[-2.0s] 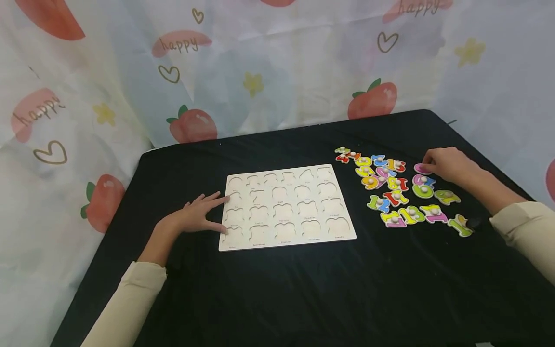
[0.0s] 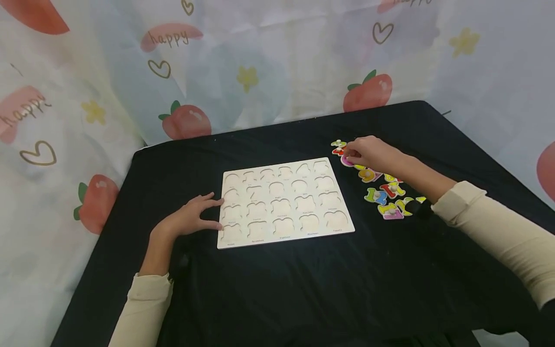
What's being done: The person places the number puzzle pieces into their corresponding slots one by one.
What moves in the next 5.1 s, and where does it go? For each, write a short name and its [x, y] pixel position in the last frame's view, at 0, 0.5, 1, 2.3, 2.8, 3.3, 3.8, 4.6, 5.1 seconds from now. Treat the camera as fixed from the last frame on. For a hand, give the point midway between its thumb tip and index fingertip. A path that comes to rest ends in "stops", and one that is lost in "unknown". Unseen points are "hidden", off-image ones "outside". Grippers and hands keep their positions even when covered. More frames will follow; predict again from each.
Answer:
pink number 0 puzzle piece: [348, 160] [336, 160] [321, 164] [286, 177] [264, 182] [251, 182] [238, 181] [232, 180] [232, 180]
right hand: [356, 160] [346, 161] [329, 165] [293, 177] [272, 180] [258, 179] [246, 180] [241, 179] [250, 172]

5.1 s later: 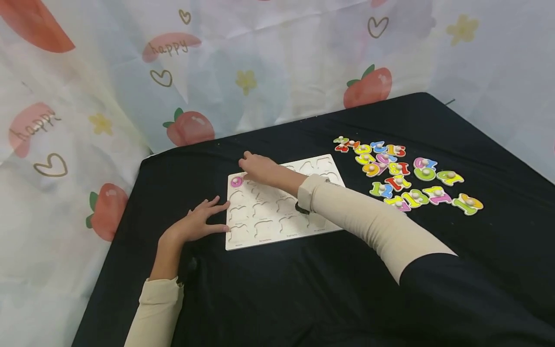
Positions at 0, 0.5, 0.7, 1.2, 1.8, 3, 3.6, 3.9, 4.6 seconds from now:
orange number 1 puzzle piece: [354, 145] [354, 145] [354, 145] [354, 145] [354, 146] [322, 155] [304, 160] [294, 168] [271, 177]
right hand: [254, 173] [332, 145] [360, 144] [359, 145] [360, 147] [330, 154] [312, 161] [302, 168] [280, 178]

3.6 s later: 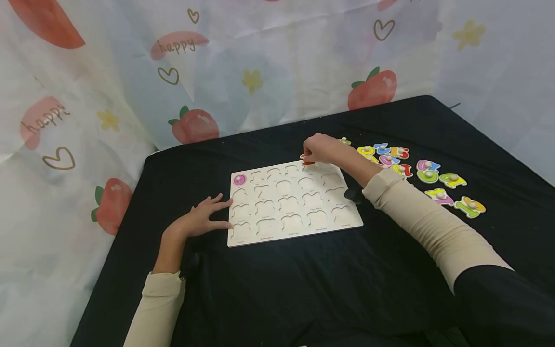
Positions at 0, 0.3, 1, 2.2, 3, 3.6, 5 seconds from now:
orange number 1 puzzle piece: [308, 160] [298, 167] [274, 176] [257, 177] stops
right hand: [316, 161] [306, 168] [283, 177] [266, 178] [286, 173] [337, 162] [392, 147]

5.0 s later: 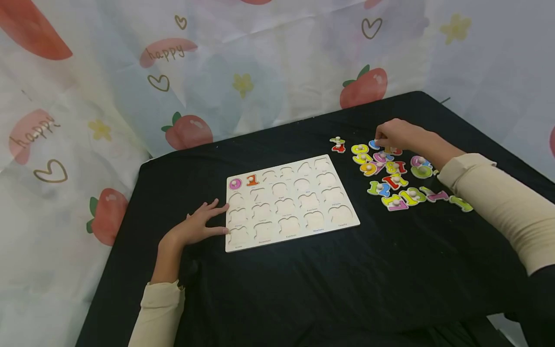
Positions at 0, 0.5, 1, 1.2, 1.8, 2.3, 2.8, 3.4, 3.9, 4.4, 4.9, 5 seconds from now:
blue number 2 puzzle piece: [376, 145] [355, 147] [329, 162] [318, 165] [291, 176] [279, 175] [268, 176] stops
right hand: [385, 144] [368, 148] [339, 159] [328, 164] [300, 175] [287, 174] [276, 175] [277, 175] [294, 170] [331, 160] [360, 157] [366, 153]

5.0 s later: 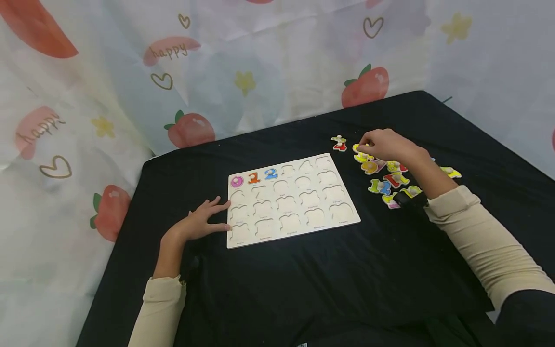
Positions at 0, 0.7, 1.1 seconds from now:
right hand: [368, 151] [379, 145] [398, 141]

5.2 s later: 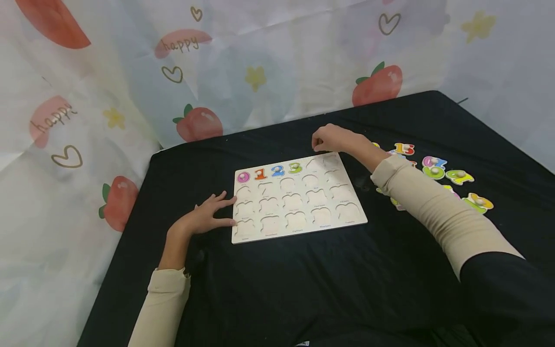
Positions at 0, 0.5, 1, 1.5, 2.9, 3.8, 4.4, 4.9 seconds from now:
red number 4 puzzle piece: [349, 146] [349, 146] [341, 148] [320, 161] [312, 166] stops
yellow number 5 puzzle piece: [372, 157] [372, 157] [372, 157] [372, 157] [372, 157] [372, 157] [373, 157] [359, 155]
right hand: [325, 151] [358, 143] [349, 149] [329, 162] [320, 166] [362, 150] [384, 158] [371, 155]

